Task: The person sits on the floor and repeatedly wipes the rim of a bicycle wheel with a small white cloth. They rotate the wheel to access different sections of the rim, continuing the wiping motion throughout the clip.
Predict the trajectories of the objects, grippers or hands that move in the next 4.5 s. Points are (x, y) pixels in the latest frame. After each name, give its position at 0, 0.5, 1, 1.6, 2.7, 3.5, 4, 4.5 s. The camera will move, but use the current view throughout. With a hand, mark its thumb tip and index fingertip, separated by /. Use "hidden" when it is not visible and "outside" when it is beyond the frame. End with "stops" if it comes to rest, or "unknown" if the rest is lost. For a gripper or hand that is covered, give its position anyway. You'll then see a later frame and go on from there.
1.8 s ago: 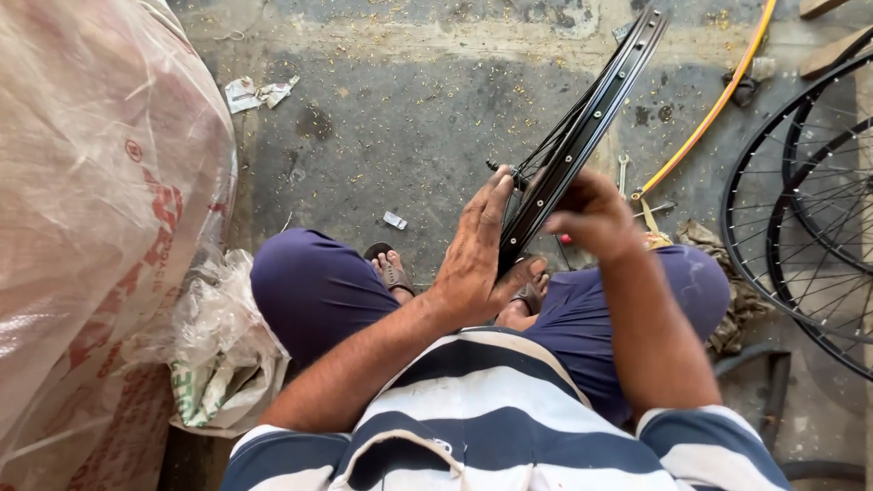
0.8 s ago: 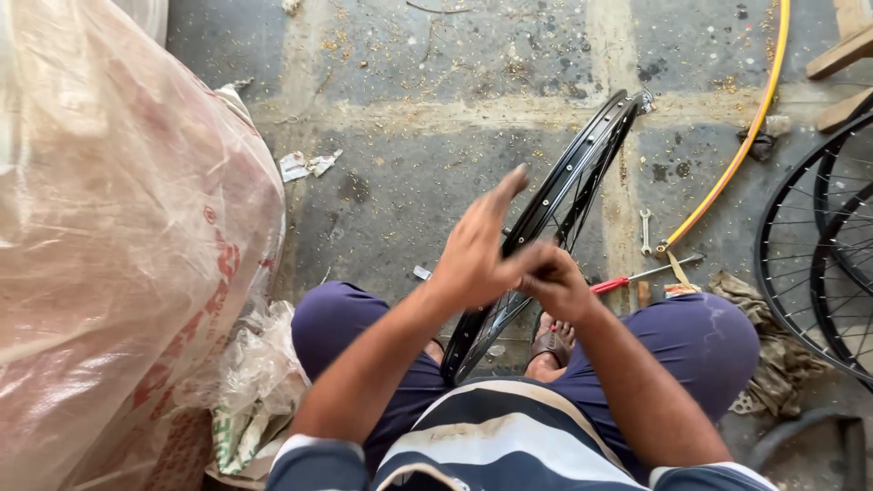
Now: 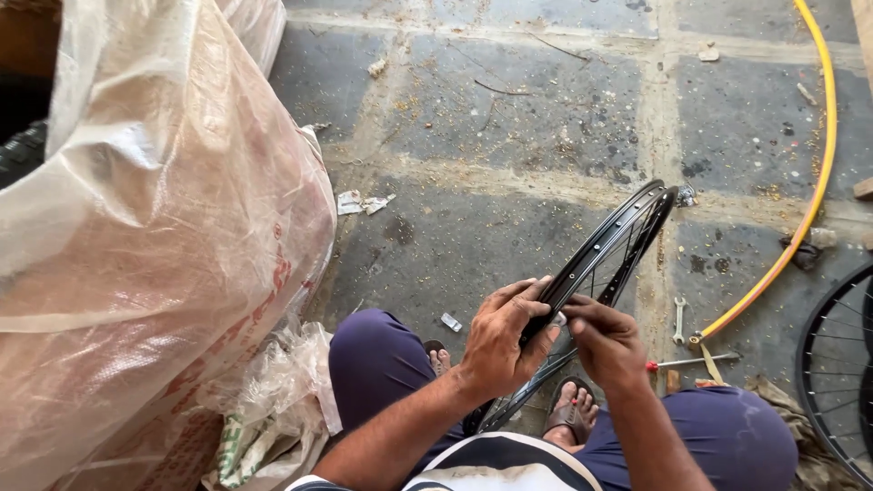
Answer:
small silver spoke key: (559, 319) (564, 316) (571, 329) (582, 330) hidden hidden (583, 345) hidden
left hand: (554, 329)/(544, 307) (553, 329)/(543, 308) (553, 331)/(543, 308) (560, 341)/(528, 278) (558, 338)/(526, 274) (562, 343)/(531, 279) (565, 345)/(533, 278) (567, 349)/(538, 282)
right hand: (568, 316)/(565, 301) (551, 321)/(559, 297) (553, 334)/(560, 318) (565, 323)/(571, 304) (558, 316)/(564, 298) (562, 313)/(568, 298) (553, 337)/(569, 323) (558, 340)/(554, 314)

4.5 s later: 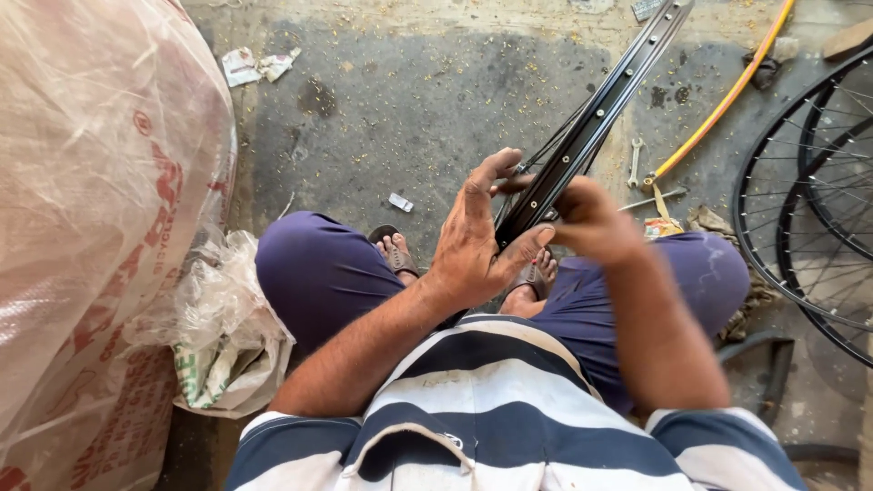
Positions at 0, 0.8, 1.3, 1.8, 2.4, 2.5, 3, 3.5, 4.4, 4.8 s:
black spoked bicycle wheel: (577, 136) (584, 148) (591, 158) (591, 153) (591, 160) (596, 159) (581, 150) (587, 147) (617, 152) (622, 162)
left hand: (546, 234)/(504, 152) (592, 169)/(589, 97) (537, 243)/(533, 205) (533, 235)/(525, 201) (535, 235)/(530, 200) (533, 233)/(527, 198) (533, 231)/(526, 198) (539, 237)/(528, 196) (581, 267)/(528, 165) (591, 280)/(539, 174)
right hand: (531, 221)/(522, 187) (539, 213)/(544, 195) (536, 201)/(524, 193) (523, 227)/(537, 201) (531, 213)/(530, 183) (534, 218)/(547, 189) (503, 192)/(503, 165) (530, 221)/(544, 195) (578, 234)/(588, 207) (574, 247)/(556, 212)

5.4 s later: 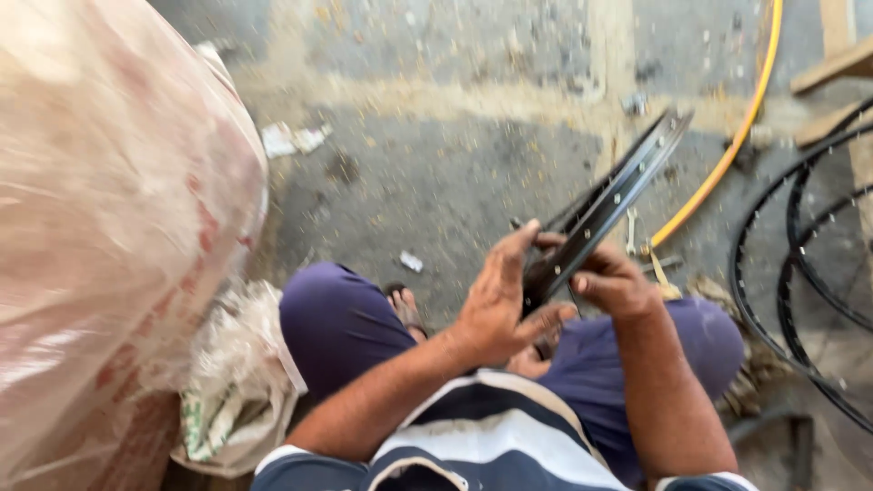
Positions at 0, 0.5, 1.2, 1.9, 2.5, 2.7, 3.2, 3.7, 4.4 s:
black spoked bicycle wheel: (589, 225) (576, 218) (565, 220) (601, 235) (588, 225) (591, 222) (583, 225) (585, 222) (566, 220)
small silver spoke key: hidden hidden hidden hidden hidden hidden (567, 243) (539, 277) (532, 261)
left hand: (568, 314)/(525, 224) (561, 313)/(513, 216) (554, 303)/(508, 213) (584, 327)/(543, 233) (572, 321)/(529, 231) (573, 326)/(535, 231) (557, 273)/(561, 228) (539, 306)/(534, 268) (529, 292)/(522, 259)
right hand: (569, 286)/(552, 254) (525, 251)/(529, 219) (550, 264)/(556, 251) (542, 253)/(554, 230) (540, 267)/(572, 276) (563, 291)/(575, 278) (563, 265)/(579, 247) (517, 283)/(531, 260) (526, 281)/(530, 259)

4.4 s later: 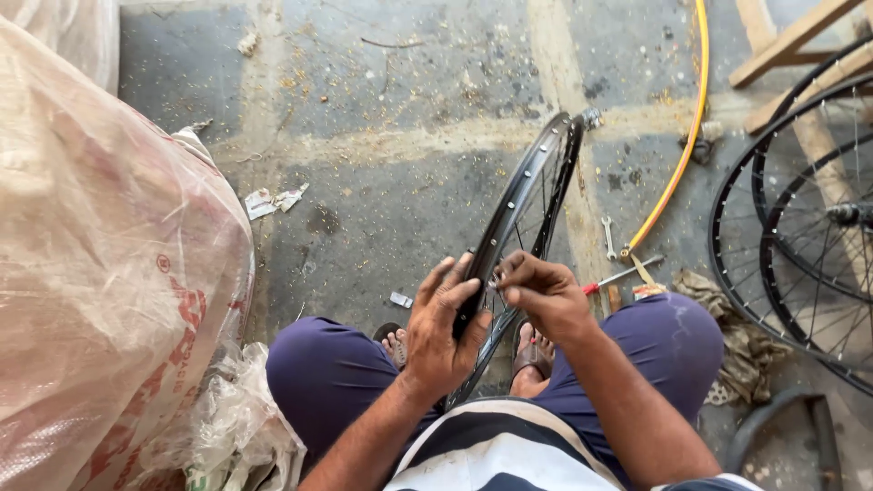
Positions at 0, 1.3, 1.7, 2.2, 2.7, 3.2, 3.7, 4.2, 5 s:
black spoked bicycle wheel: (516, 239) (533, 244) (531, 238) (534, 234) (544, 233) (543, 236) (548, 232) (542, 234) (533, 241)
small silver spoke key: (495, 281) (518, 295) (526, 292) (521, 289) hidden hidden hidden hidden hidden
left hand: (488, 311)/(477, 282) (510, 318)/(502, 286) (510, 316)/(485, 272) (517, 322)/(464, 251) (539, 328)/(484, 249) (540, 330)/(482, 253) (538, 328)/(487, 253) (538, 328)/(487, 255) (527, 330)/(473, 255)
right hand: (493, 301)/(493, 279) (508, 285)/(508, 263) (512, 283)/(524, 268) (492, 295)/(487, 271) (540, 301)/(537, 263) (513, 298)/(512, 265) (543, 303)/(530, 268) (499, 282)/(498, 256) (527, 305)/(533, 286)

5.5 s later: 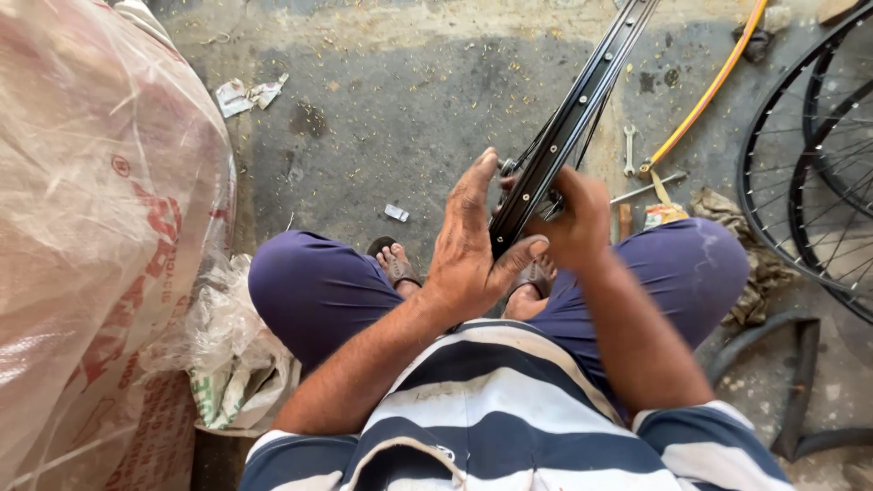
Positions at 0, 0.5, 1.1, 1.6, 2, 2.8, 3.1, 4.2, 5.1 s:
black spoked bicycle wheel: (559, 136) (549, 143) (542, 154) (539, 142) (545, 146) (538, 153) (525, 164) (528, 151) (525, 153)
small silver spoke key: (550, 206) hidden hidden (500, 201) (499, 208) (510, 210) (499, 209) (534, 204) (522, 206)
left hand: (542, 248)/(484, 159) (532, 250)/(474, 163) (555, 158)/(542, 81) (500, 223)/(489, 186) (497, 226)/(488, 192) (508, 232)/(496, 201) (498, 229)/(483, 199) (510, 221)/(496, 188) (509, 225)/(471, 164)
right hand: (513, 207)/(527, 173) (523, 227)/(504, 183) (526, 195)/(526, 180) (507, 185)/(493, 181) (487, 218)/(488, 179) (492, 219)/(499, 189) (500, 221)/(506, 201) (507, 195)/(530, 190) (492, 197)/(522, 194)

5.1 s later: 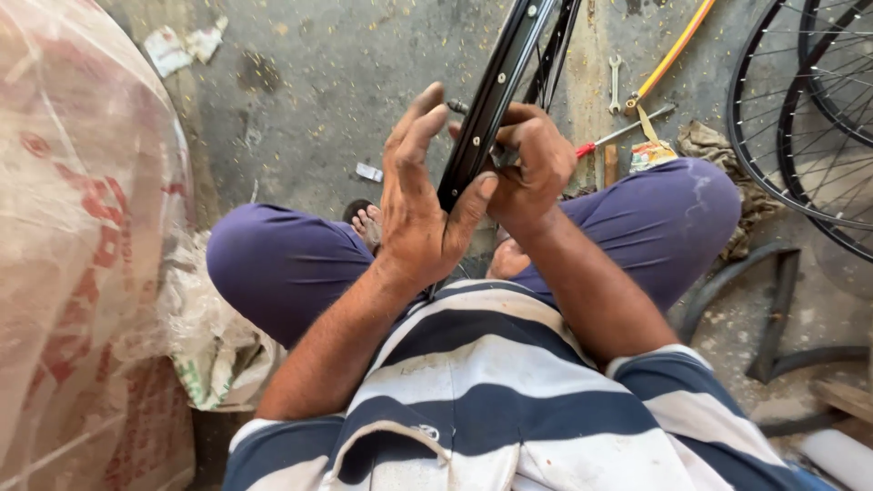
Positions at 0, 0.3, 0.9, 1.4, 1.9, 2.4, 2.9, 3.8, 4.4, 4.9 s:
black spoked bicycle wheel: (502, 95) (522, 84) (541, 66) (536, 61) (551, 75) (528, 116) (564, 87) (586, 82) (539, 108) (523, 98)
small silver spoke key: (502, 157) (510, 157) (528, 158) (542, 159) hidden hidden hidden hidden hidden hidden
left hand: (489, 182)/(440, 114) (508, 192)/(452, 109) (533, 188)/(465, 91) (521, 187)/(453, 92) (541, 197)/(475, 102) (523, 206)/(461, 115) (539, 216)/(474, 112) (550, 226)/(496, 123) (542, 219)/(482, 117) (511, 221)/(445, 118)
right hand: (469, 149)/(502, 143) (531, 164)/(520, 119) (515, 130)/(507, 97) (514, 134)/(537, 147) (516, 160)/(515, 126) (479, 158)/(485, 114) (502, 176)/(505, 144) (566, 188)/(541, 146) (502, 173)/(494, 128) (504, 185)/(484, 144)

